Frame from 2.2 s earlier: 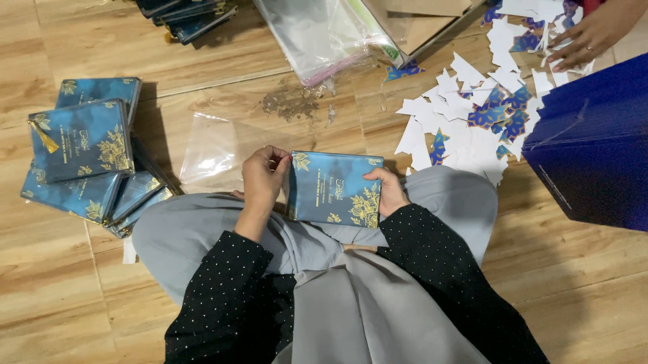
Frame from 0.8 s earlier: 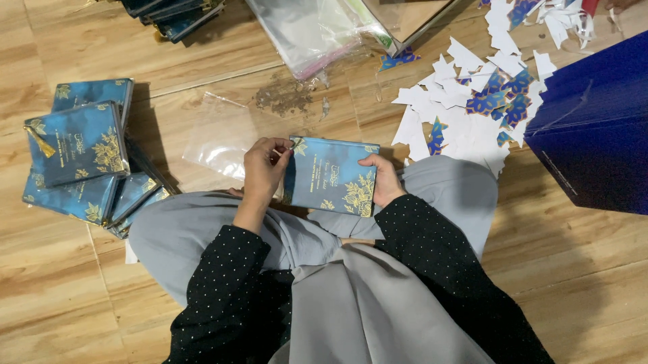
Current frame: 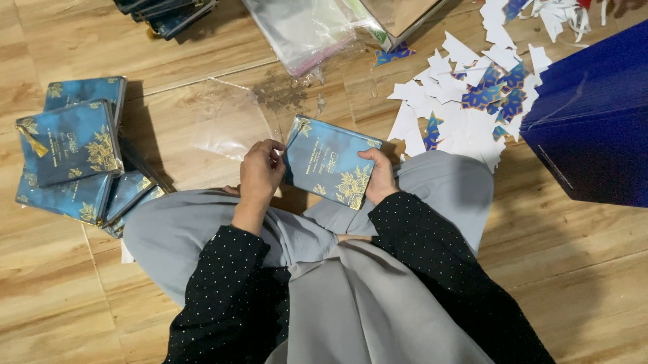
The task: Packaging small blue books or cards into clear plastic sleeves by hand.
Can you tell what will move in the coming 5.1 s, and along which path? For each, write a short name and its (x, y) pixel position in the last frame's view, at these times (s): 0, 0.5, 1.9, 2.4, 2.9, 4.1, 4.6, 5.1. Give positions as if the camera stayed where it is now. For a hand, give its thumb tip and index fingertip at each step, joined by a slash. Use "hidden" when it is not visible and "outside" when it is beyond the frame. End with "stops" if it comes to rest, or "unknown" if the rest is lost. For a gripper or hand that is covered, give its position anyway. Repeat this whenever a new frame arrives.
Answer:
blue book with gold flowers and tassel: (330, 162) (333, 160) (338, 152) (342, 148) (304, 188) (351, 242) (363, 248) (331, 238)
clear plastic sleeve: (235, 123) (240, 120) (251, 114) (262, 107) (267, 110) (303, 116) (325, 127) (301, 133)
left hand: (278, 161)/(281, 150) (280, 167)/(280, 161) (288, 162)/(261, 141) (288, 141)/(288, 163) (254, 155)/(254, 168) (336, 177)/(319, 164) (324, 172)/(321, 158) (290, 169)/(293, 171)
right hand: (357, 156)/(352, 151) (359, 154)/(354, 150) (365, 150)/(361, 144) (371, 150)/(366, 142) (357, 166)/(333, 169) (358, 186)/(342, 198) (355, 205)/(345, 219) (340, 187)/(336, 185)

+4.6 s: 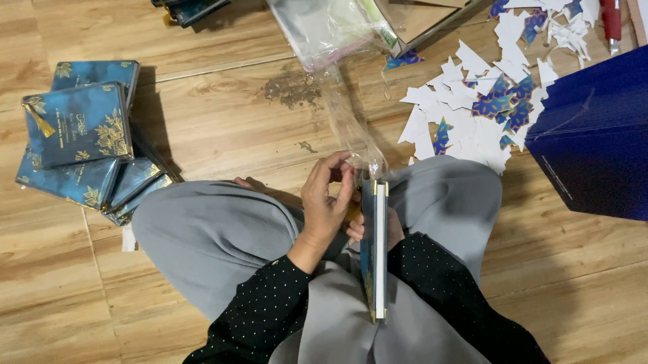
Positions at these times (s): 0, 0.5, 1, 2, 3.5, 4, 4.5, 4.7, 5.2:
blue book with gold flowers and tassel: (376, 248) (343, 236) (341, 214) (349, 198) (334, 142) (340, 147) (342, 141) stops
clear plastic sleeve: (352, 123) (320, 130) (280, 122) (241, 78) (233, 108) (238, 116) (240, 120) stops
left hand: (348, 168)/(347, 154) (307, 165)/(308, 167) (282, 157)/(288, 159) (276, 135)/(272, 105) (284, 128)/(280, 128) (290, 130)/(284, 125) (295, 143)/(294, 136) (300, 153)/(298, 141) (302, 156)/(299, 140)
right hand: (369, 204)/(359, 218) (354, 185)/(350, 184) (354, 196)/(352, 177) (357, 170)/(357, 161) (320, 146)/(312, 135) (321, 159)/(314, 154) (325, 157)/(309, 147) (329, 158)/(314, 145) (363, 149)/(388, 134)

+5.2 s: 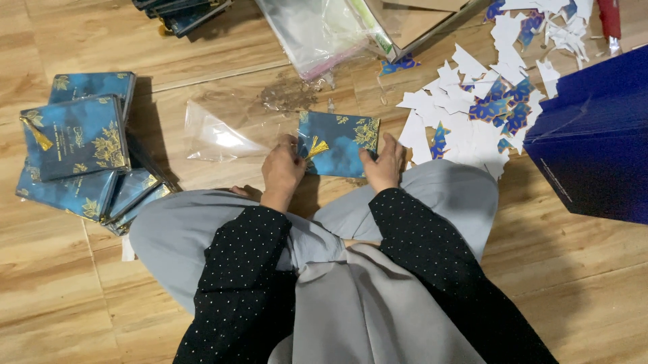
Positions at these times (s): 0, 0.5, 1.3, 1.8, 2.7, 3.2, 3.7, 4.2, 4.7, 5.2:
blue book with gold flowers and tassel: (338, 145) (334, 142) (330, 140) (334, 135) (332, 133) (333, 133) (334, 132) (332, 133) (325, 136) (314, 158)
clear plastic sleeve: (239, 128) (238, 129) (227, 132) (224, 124) (234, 127) (237, 122) (238, 113) (237, 117) (233, 110) (278, 84)
left hand: (298, 160)/(295, 144) (299, 161)/(294, 143) (301, 102)/(297, 112) (271, 131)/(261, 117) (271, 153)/(270, 156) (280, 146)/(273, 151) (285, 154)/(273, 152) (287, 155)/(283, 155) (282, 149)/(285, 156) (267, 133)/(270, 134)
right hand: (359, 152)/(385, 136) (358, 150)/(365, 150) (364, 137)/(362, 137) (367, 137)/(365, 138) (367, 137)/(365, 139) (362, 135)/(360, 137) (365, 138)/(363, 140) (359, 137)/(359, 139) (348, 147)/(351, 148) (377, 132)/(382, 133)

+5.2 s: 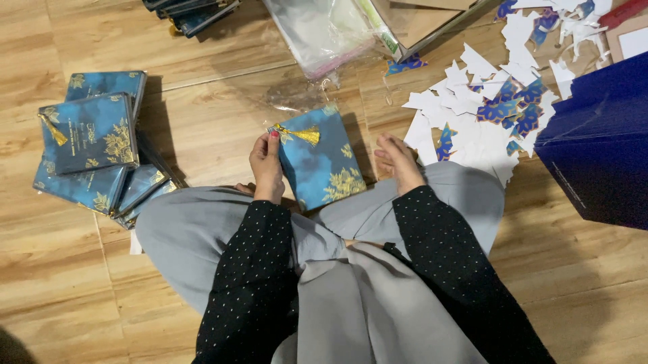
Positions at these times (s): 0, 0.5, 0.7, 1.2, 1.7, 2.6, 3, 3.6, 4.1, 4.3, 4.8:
blue book with gold flowers and tassel: (318, 159) (339, 250) (335, 249) (326, 248) (327, 218) (342, 142) (343, 140) (348, 135) (344, 143) (342, 145) (341, 148)
clear plastic sleeve: (283, 86) (316, 147) (311, 147) (309, 145) (309, 125) (251, 153) (238, 151) (255, 161) (248, 156) (242, 158) (239, 164)
left hand: (272, 133)/(274, 135) (299, 205)/(302, 211) (293, 205)/(299, 209) (286, 203)/(292, 205) (290, 175)/(293, 178) (328, 174)/(329, 183) (282, 118)/(286, 103) (287, 143)/(285, 118) (285, 122)/(284, 122) (290, 128)/(291, 127) (288, 123)/(292, 129)
right hand: (379, 134)/(386, 135) (365, 203)/(366, 196) (385, 192)/(378, 186) (343, 195)/(353, 153) (349, 157)/(350, 150) (370, 148)/(384, 137) (373, 144)/(385, 127) (384, 139)/(390, 128) (383, 146)/(385, 136) stops

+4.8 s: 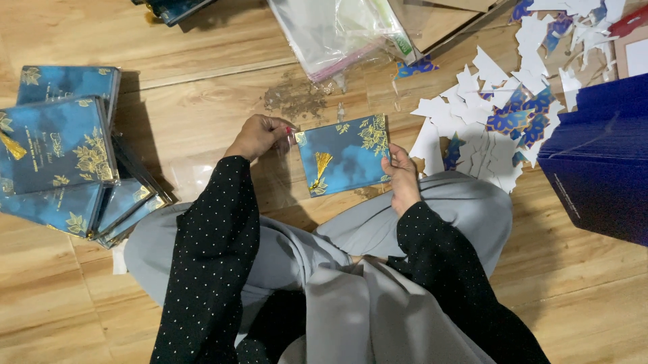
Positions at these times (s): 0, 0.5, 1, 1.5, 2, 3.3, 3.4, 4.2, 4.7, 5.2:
left hand: (289, 131)/(293, 136) (296, 124)/(298, 132) (293, 119)/(299, 113) (287, 129)/(289, 119) (290, 129)/(292, 129) (291, 141)/(292, 145) (289, 142)/(292, 144) (293, 138)/(286, 143) (288, 146)/(280, 149) (285, 147)/(289, 148)

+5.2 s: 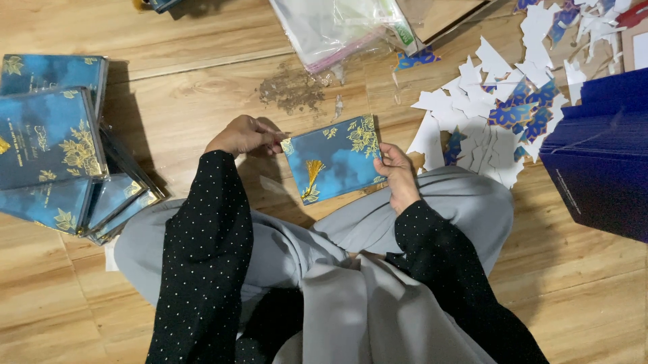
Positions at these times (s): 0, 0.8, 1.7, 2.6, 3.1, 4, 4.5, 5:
clear plastic sleeve: (223, 180) (228, 178) (225, 180) (219, 180) (219, 178) (219, 160) (208, 148) (210, 149)
left hand: (282, 143)/(286, 143) (285, 134)/(288, 137) (282, 121)/(284, 135) (293, 173)/(275, 174) (286, 178)/(281, 181) (278, 148)/(274, 148) (272, 145)/(268, 146) (277, 153)/(275, 153)
right hand: (377, 158)/(378, 146) (378, 156)/(379, 145) (373, 157)/(374, 146) (364, 163)/(368, 156) (365, 162)/(367, 160) (364, 164)/(367, 159) (357, 174)/(360, 164) (358, 165)/(361, 159)

